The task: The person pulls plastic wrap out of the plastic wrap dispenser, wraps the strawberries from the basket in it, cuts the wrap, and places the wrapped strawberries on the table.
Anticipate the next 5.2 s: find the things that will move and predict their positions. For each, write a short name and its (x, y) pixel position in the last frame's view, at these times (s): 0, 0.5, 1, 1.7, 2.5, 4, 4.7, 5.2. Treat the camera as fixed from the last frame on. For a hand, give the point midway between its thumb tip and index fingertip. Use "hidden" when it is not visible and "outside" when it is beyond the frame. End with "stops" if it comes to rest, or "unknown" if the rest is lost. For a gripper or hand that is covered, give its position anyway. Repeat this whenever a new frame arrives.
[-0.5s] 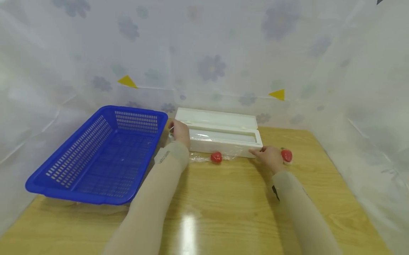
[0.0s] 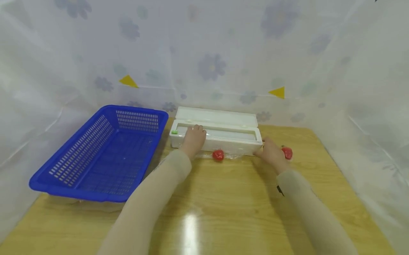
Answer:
red strawberry: (218, 155) (218, 155) (220, 157) (218, 157) (222, 164) (228, 142) (225, 147) (228, 148)
clear plastic wrap sheet: (220, 149) (221, 151) (220, 154) (219, 157) (222, 164) (228, 146) (225, 149) (228, 149)
left hand: (201, 139) (209, 148) (216, 154) (213, 157) (214, 156) (226, 144) (229, 143) (232, 141)
right hand: (260, 148) (245, 155) (230, 157) (222, 160) (224, 166) (235, 140) (228, 144) (229, 148)

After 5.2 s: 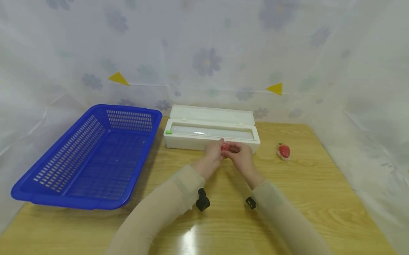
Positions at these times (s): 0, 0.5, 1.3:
red strawberry: (225, 147) (275, 139) hidden
clear plastic wrap sheet: (225, 148) (274, 139) hidden
left hand: (229, 140) (212, 125) (200, 129)
right hand: (226, 148) (276, 138) (253, 130)

